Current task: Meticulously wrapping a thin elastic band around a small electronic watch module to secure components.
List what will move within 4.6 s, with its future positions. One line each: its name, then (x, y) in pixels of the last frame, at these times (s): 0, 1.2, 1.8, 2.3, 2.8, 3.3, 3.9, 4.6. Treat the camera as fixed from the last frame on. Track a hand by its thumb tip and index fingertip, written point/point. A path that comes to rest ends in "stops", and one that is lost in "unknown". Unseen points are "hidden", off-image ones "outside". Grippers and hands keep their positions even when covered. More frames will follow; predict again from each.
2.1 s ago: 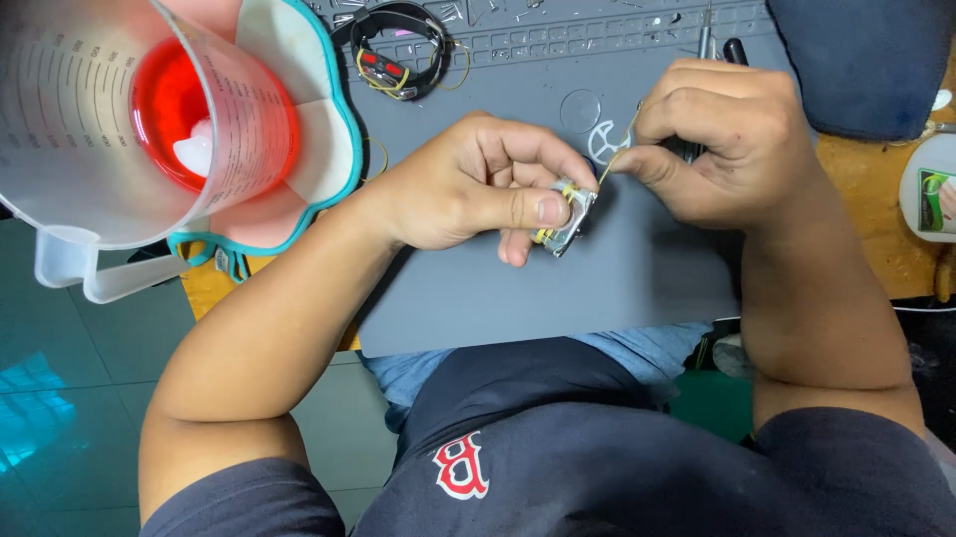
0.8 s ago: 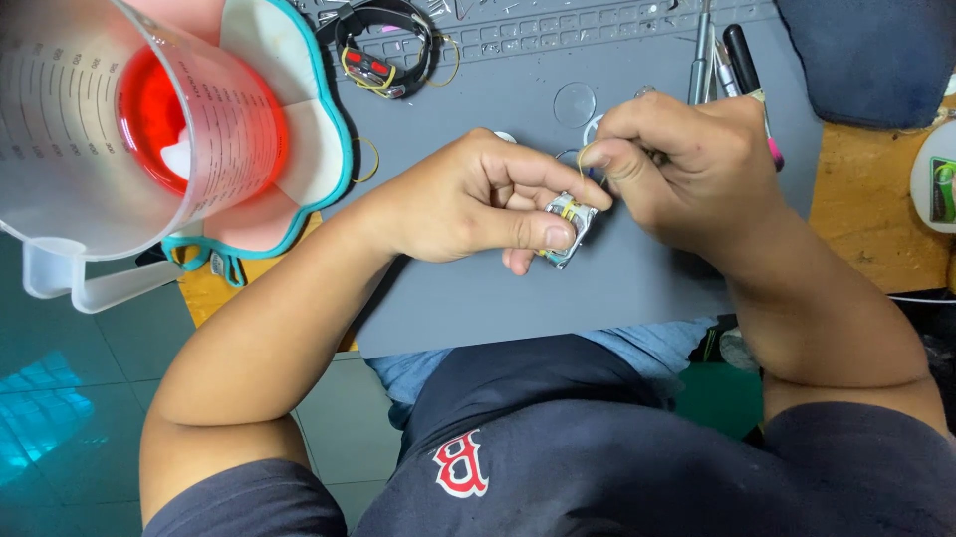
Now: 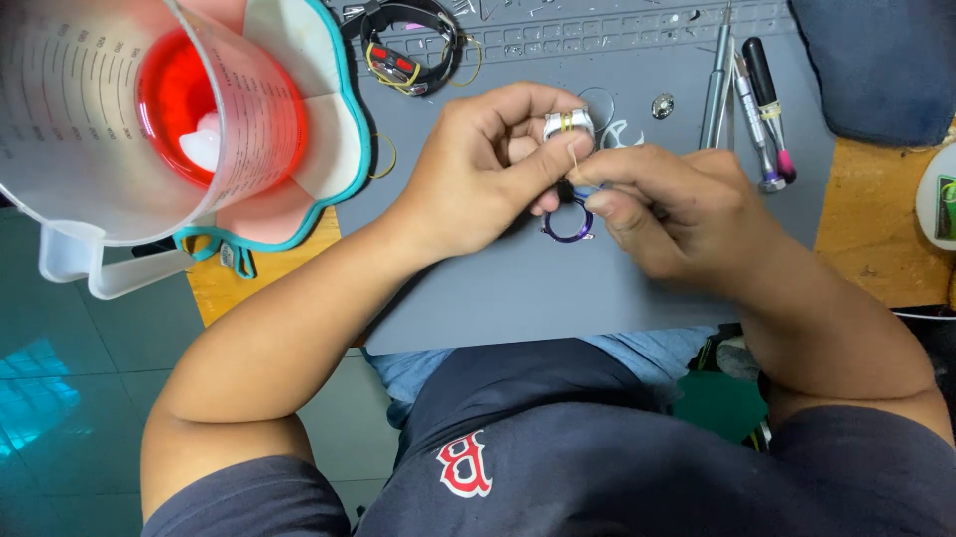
silver watch module: (568, 131) (570, 129) (572, 158) (588, 233) (582, 254) (587, 253) (582, 170) (560, 110)
thin yellow elastic band: (574, 158) (569, 164) (593, 156) (621, 211) (626, 234) (626, 218) (593, 160) (568, 152)
left hand: (582, 147)/(586, 125) (568, 129)/(585, 102) (569, 156)/(596, 140) (588, 241)/(612, 222) (583, 264)/(613, 249) (588, 267)/(615, 248) (595, 181)/(605, 166) (562, 115)/(575, 84)
right hand: (603, 196)/(583, 179) (590, 190)/(574, 187) (608, 155)/(607, 165) (620, 176)/(648, 213) (643, 213)/(680, 226) (635, 197)/(658, 219) (633, 174)/(601, 165) (588, 177)/(572, 173)

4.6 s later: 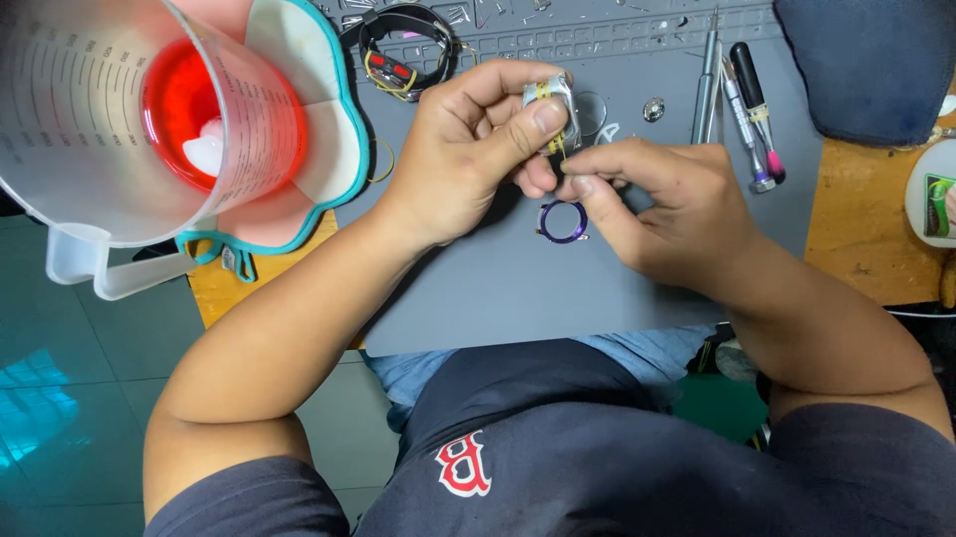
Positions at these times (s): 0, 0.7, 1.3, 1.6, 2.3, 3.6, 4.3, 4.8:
silver watch module: (554, 112) (580, 197) (581, 237) (577, 198) (547, 111) (561, 141) (589, 228) (585, 215)
thin yellow elastic band: (563, 152) (612, 179) (605, 213) (594, 183) (579, 137) (584, 156) (618, 213) (616, 200)
left hand: (556, 116)/(569, 86) (578, 195)/(609, 178) (588, 253)/(594, 245) (591, 214)/(603, 199) (559, 116)/(559, 88) (558, 138)/(579, 121) (589, 235)/(608, 222) (591, 230)/(606, 218)
right hand: (583, 177)/(567, 173) (613, 173)/(639, 158) (625, 204)/(652, 184) (637, 189)/(650, 149) (605, 171)/(627, 152) (595, 153)/(611, 142) (643, 189)/(651, 192) (631, 171)/(666, 147)

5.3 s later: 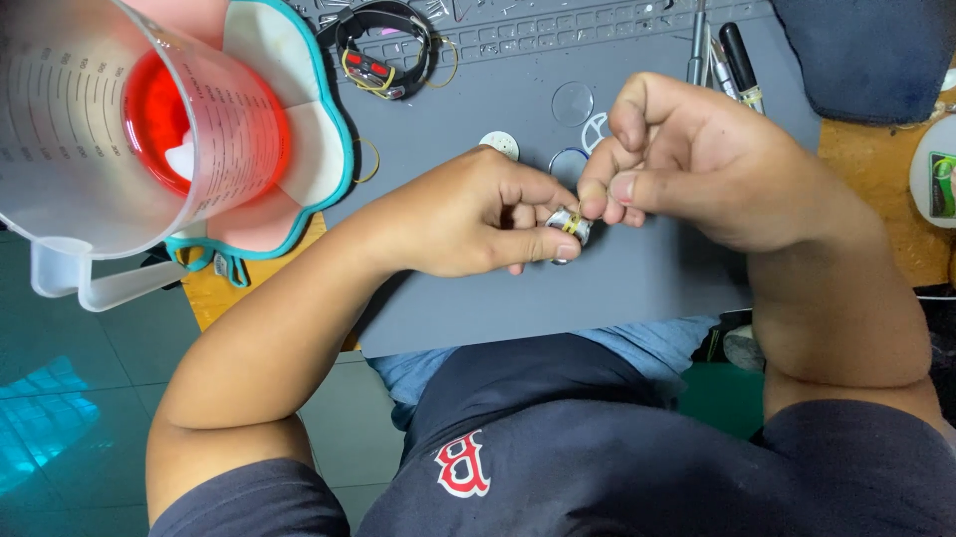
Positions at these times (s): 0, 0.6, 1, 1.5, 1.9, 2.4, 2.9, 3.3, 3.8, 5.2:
silver watch module: (568, 233) (557, 169) (553, 155) (547, 146) (536, 127) (546, 138) (568, 152) (554, 127) (546, 112) (545, 129)
thin yellow elastic band: (584, 216) (571, 165) (569, 151) (560, 142) (547, 125) (549, 128) (568, 155) (564, 134) (559, 123) (555, 135)
left hand: (574, 255)/(578, 244) (569, 186)/(563, 153) (562, 163)/(552, 138) (556, 155)/(554, 132) (549, 137)/(540, 124) (556, 145)/(565, 103) (568, 196)/(589, 97) (571, 176)/(560, 75) (565, 160)/(551, 60) (552, 149)/(558, 106)
right hand: (611, 187)/(634, 155) (590, 169)/(652, 219) (597, 162)/(635, 210) (625, 171)/(621, 192) (588, 165)/(595, 155) (548, 176)/(587, 161) (579, 172)/(609, 166) (595, 155)/(658, 122) (606, 152)/(623, 145) (574, 155)/(588, 143)

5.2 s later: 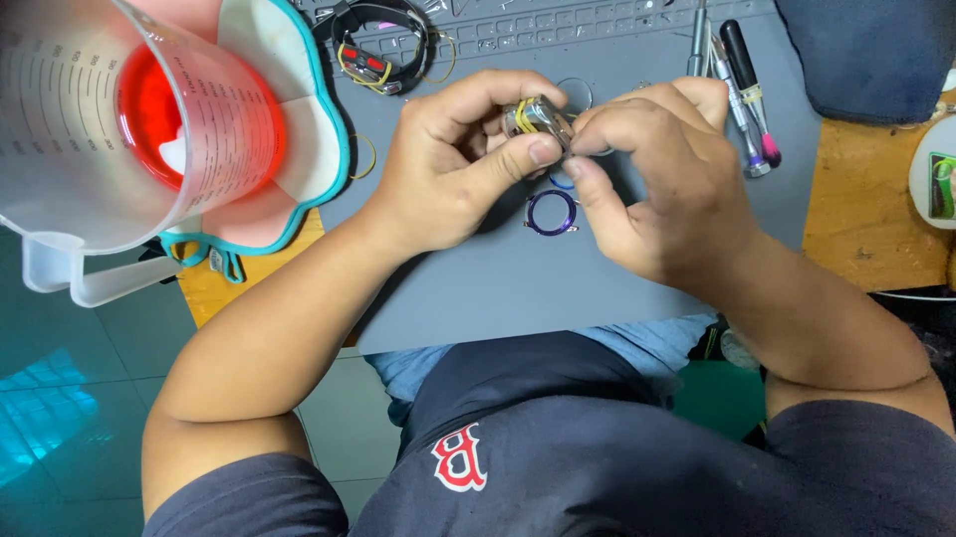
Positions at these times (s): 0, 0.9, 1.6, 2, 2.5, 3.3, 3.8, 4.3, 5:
silver watch module: (542, 124) (529, 111) (510, 93) (533, 124) (534, 168) (518, 133) (525, 99) (539, 107) (555, 104)
thin yellow elastic band: (553, 130) (548, 151) (547, 136) (548, 200) (578, 189) (574, 171) (589, 104) (592, 91) (588, 92)
left hand: (549, 144)/(555, 100) (528, 117)/(544, 86) (507, 102)/(535, 75) (526, 126)/(555, 98) (521, 174)/(570, 150) (506, 136)/(551, 116) (530, 118)/(542, 67) (542, 118)/(538, 53) (551, 124)/(546, 99)
right hand: (572, 150)/(586, 139) (572, 200)/(608, 203) (560, 195)/(571, 169) (552, 249)/(544, 257) (613, 187)/(632, 158) (604, 228)/(623, 199) (732, 147)/outside (742, 141)/outside (766, 99)/outside

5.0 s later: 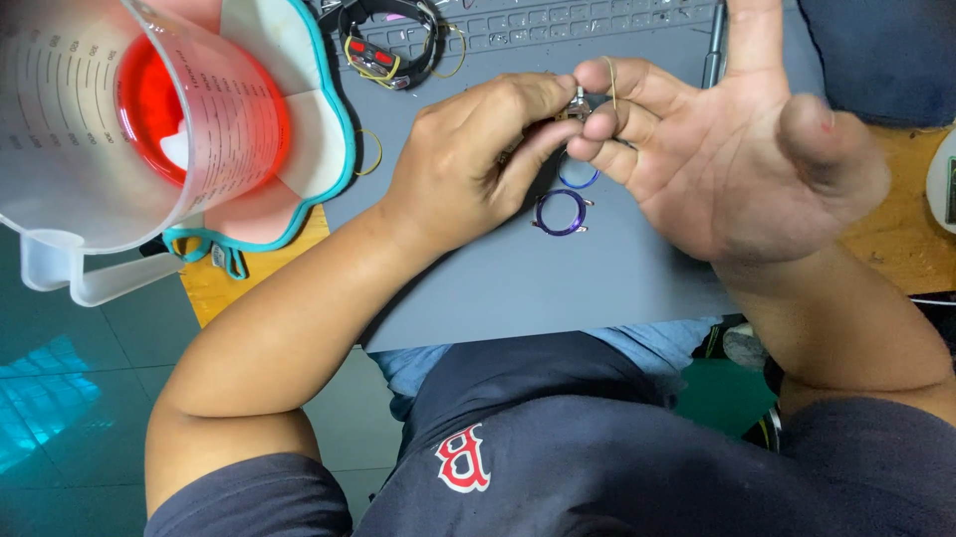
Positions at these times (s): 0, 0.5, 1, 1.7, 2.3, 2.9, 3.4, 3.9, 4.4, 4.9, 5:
thin yellow elastic band: (609, 92) (621, 81) (614, 83) (590, 91) (600, 97) (588, 96) (574, 96) (574, 100) (585, 123) (580, 113) (578, 115)
left hand: (571, 127)/(566, 101) (566, 127)/(587, 68) (553, 120)/(588, 73) (549, 124)/(597, 96) (552, 127)/(598, 100) (555, 136)/(602, 105) (550, 127)/(607, 101) (555, 120)/(604, 98) (562, 145)/(575, 60) (562, 145)/(575, 78) (559, 145)/(576, 79)
right hand: (804, 107)/outside (801, 31)/outside (798, 49)/outside (648, 145)/outside (648, 117)/outside (634, 129)/outside (629, 127)/outside (628, 122)/(635, 16) (603, 125)/(604, 54) (598, 117)/(621, 86) (602, 114)/(621, 101)

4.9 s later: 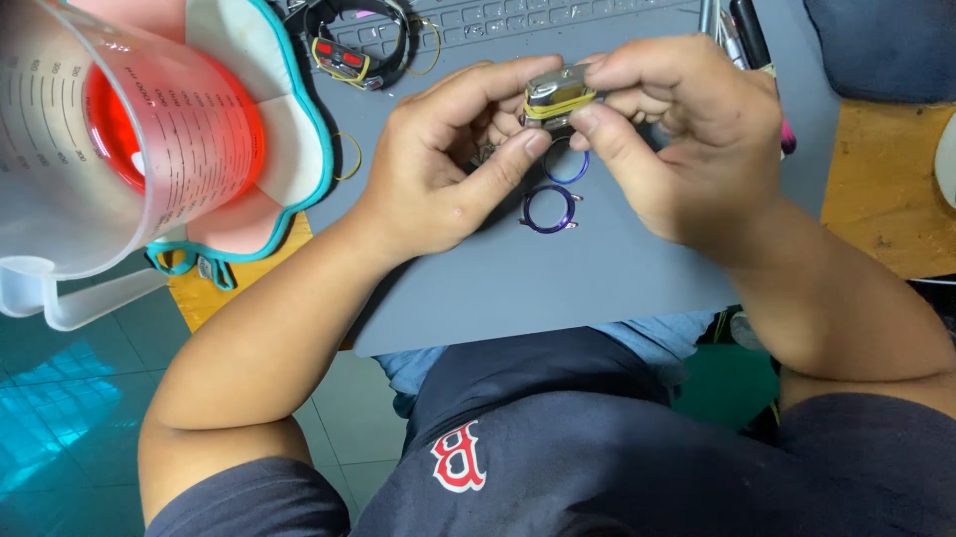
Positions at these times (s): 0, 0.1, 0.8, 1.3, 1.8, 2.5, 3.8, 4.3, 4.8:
silver watch module: (557, 100) (557, 100) (542, 124) (543, 137) (547, 131) (536, 122) (535, 124) (523, 105) (522, 95)
thin yellow elastic band: (559, 106) (557, 108) (542, 131) (543, 141) (549, 128) (551, 120) (561, 132) (553, 113) (561, 111)
left hand: (542, 141)/(553, 69) (539, 141)/(554, 70) (548, 158)/(547, 93) (548, 169)/(552, 114) (565, 167)/(569, 95) (564, 162)/(560, 117) (552, 159)/(553, 109) (537, 141)/(537, 79) (534, 131)/(535, 71)
right hand: (578, 109)/(600, 76) (583, 106)/(601, 92) (583, 118)/(580, 108) (578, 123)/(583, 131) (585, 128)/(588, 123) (591, 126)/(621, 83) (586, 150)/(620, 172) (574, 127)/(597, 160) (588, 125)/(612, 158)

